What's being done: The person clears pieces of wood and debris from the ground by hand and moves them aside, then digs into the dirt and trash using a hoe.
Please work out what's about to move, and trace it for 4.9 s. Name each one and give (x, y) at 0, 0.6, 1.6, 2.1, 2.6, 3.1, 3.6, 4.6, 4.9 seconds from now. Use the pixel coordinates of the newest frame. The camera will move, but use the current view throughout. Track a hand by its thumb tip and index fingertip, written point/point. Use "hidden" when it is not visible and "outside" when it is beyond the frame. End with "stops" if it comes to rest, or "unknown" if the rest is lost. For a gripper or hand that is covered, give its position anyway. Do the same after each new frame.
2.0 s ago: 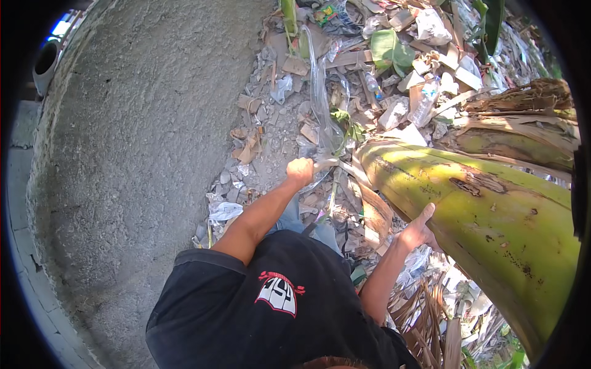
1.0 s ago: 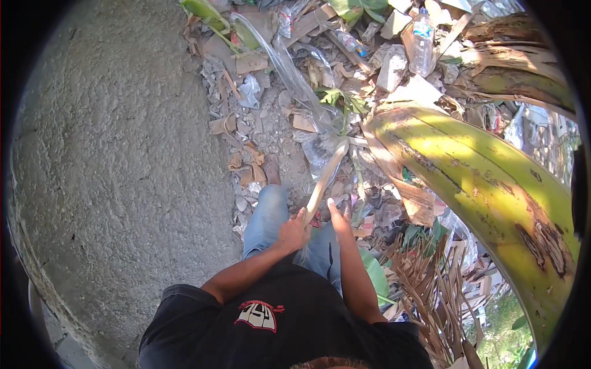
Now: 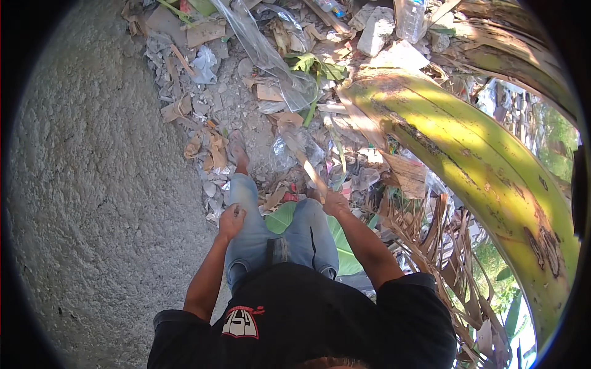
wooden-handled hoe: (307, 166) (298, 175) (287, 185) stops
brown rectangular board scrap: (176, 109) (176, 109) (176, 109) (181, 115) (189, 98) (217, 77) hidden hidden hidden
speckled beige board scrap: (269, 91) (269, 91) (269, 91) (263, 89) (214, 92) (222, 79) (157, 34) (156, 43) (160, 44)
left hand: (245, 212)/(240, 206) (235, 203)/(230, 197) (184, 121)/(174, 115) (175, 124)/(174, 119) (184, 113)/(186, 112) (183, 90)/(182, 93) (180, 73)/(170, 75) (181, 85)/(170, 80) (182, 85)/(170, 81)
right hand: (329, 206)/(331, 194) (315, 201)/(316, 198) (270, 142)/(277, 130) (270, 100)/(272, 94) (230, 85)/(227, 85) (236, 70)/(238, 70) (162, 24)/(169, 16) (155, 36)/(175, 23) (161, 36)/(171, 29)

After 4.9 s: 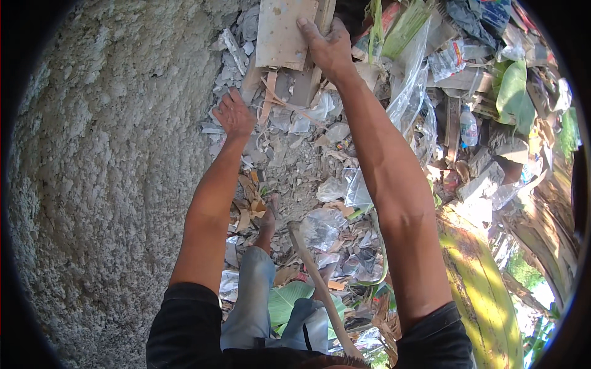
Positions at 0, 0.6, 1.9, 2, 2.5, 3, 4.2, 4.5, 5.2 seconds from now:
wooden-handled hoe: (316, 277) (316, 277) (466, 290) (467, 295) (447, 316) (416, 339) hidden hidden hidden
speckled beige board scrap: (284, 33) (386, 211) outside outside outside hidden hidden hidden hidden
stack of flat board pieces: (317, 51) (401, 182) outside outside outside hidden hidden hidden hidden
left hand: (248, 109)/(234, 91) (231, 184)/(239, 168) (454, 305)/(473, 283) (456, 312)/(473, 291) (442, 339)/(454, 319) outside/(427, 358) (393, 331)/(408, 311) (392, 341)/(404, 324) (335, 367)/(326, 354)
right hand: (298, 22)/(312, 21) (391, 214)/(395, 202) outside outside outside outside outside outside outside/(463, 364)

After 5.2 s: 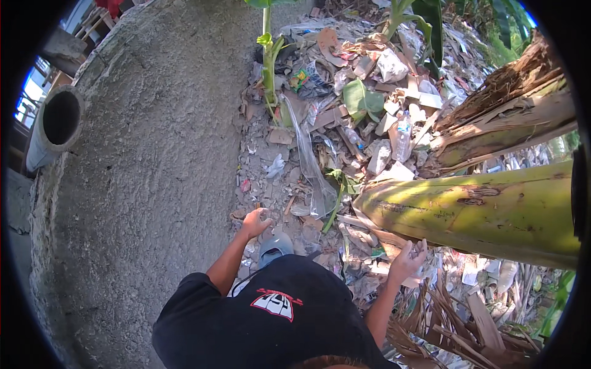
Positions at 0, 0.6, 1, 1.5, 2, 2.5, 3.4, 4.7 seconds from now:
long clear plastic bag: (308, 159) (308, 159) (308, 159) (307, 158) (322, 171) (357, 179) (374, 230) hidden
left hand: (271, 222)/(265, 212) (265, 212)/(260, 205) (278, 151)/(269, 148) (302, 122)/(300, 127) (353, 213)/(351, 216) (373, 205)/(369, 215) (385, 221)/(390, 220) (293, 219)/(285, 222)
right hand: (410, 243)/(425, 242) (457, 216)/(491, 247) (465, 212)/(496, 225) (464, 229)/(492, 249) (477, 228)/(492, 233) (367, 234)/(415, 215) (373, 242)/(383, 228) outside

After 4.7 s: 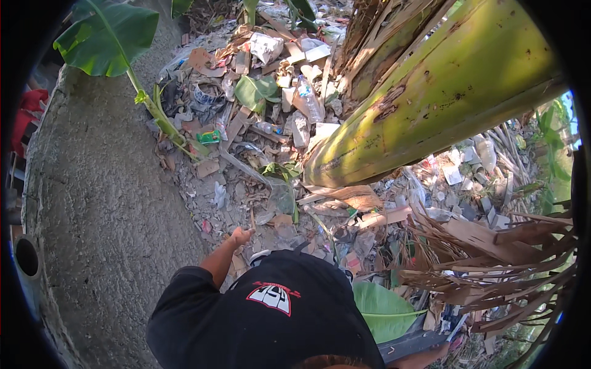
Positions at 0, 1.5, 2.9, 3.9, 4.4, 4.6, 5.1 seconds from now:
long wooden plank: (235, 125) (239, 120) (235, 120) (292, 151) (284, 148) (281, 142) (282, 190)
left hand: (255, 230)/(250, 237) (241, 133)/(233, 123) (229, 141)/(217, 129) (294, 155)/(307, 155) (300, 153)/(316, 154) (279, 149)/(303, 145) (262, 192)/(286, 176)
right hand: (443, 336)/(440, 335) (408, 138)/(442, 137) (391, 131)/(438, 140) (367, 156)/(422, 131) (315, 177)/(328, 148) (308, 160)/(319, 135) (307, 172)/(310, 151)

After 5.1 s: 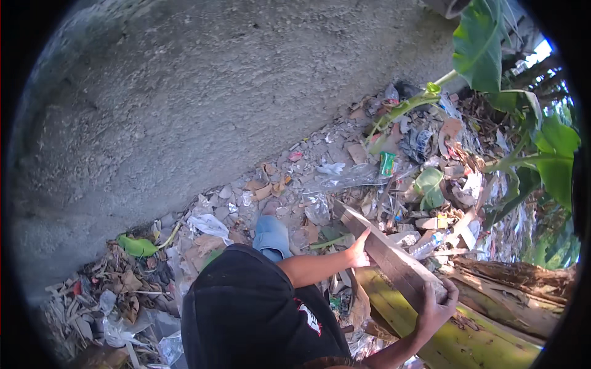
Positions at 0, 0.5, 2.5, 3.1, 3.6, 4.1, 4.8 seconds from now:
long wooden plank: (390, 256) (317, 218) hidden hidden hidden hidden hidden
small tan board scrap: (357, 154) (357, 154) (357, 154) (357, 154) (356, 163) (352, 247) hidden
cardboard piece with red print: (394, 139) (394, 139) (394, 139) (394, 139) (386, 144) (379, 207) hidden
left hand: (368, 227)/(381, 245) (319, 205)/(319, 213) (298, 186)/(292, 175) (360, 151)/(356, 139) (360, 152)/(356, 150) (352, 229)/(347, 231) (302, 279)/(307, 273)
right hand: (431, 285)/(443, 283) (436, 240)/(437, 236) (453, 332)/(463, 357) (454, 359)/outside outside (456, 352)/outside (453, 351)/outside

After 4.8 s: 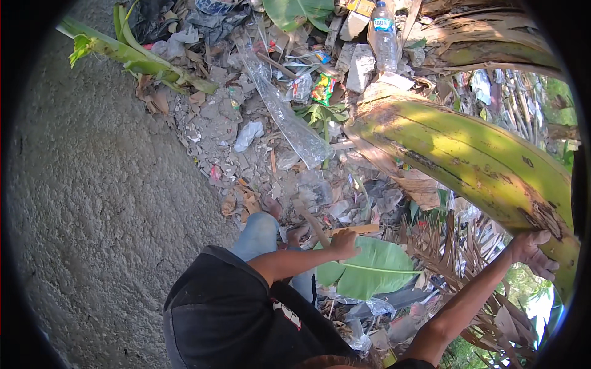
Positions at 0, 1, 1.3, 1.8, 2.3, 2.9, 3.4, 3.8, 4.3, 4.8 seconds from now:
wooden-handled hoe: (319, 231) (309, 226) (300, 216) (252, 179) (240, 168) (243, 169) (243, 170) (240, 176) (237, 174) (237, 172)
left hand: (360, 250)/(356, 236) (323, 270)/(327, 262) (315, 243)/(310, 236) (246, 175)/(242, 178) (218, 144)/(217, 153) (220, 144)/(220, 154) (216, 150)/(214, 157) (211, 156)/(208, 162) (202, 155)/(197, 159) (200, 151)/(195, 156)
right hand: (544, 224)/(555, 263) (544, 226)/(554, 264) (543, 224)/(554, 262) (545, 221)/(552, 270) (545, 222)/(556, 264) (544, 225)/(555, 264) (406, 136)/(426, 127) (318, 84)/(328, 77) (319, 75)/(331, 63) (326, 72)/(329, 65)

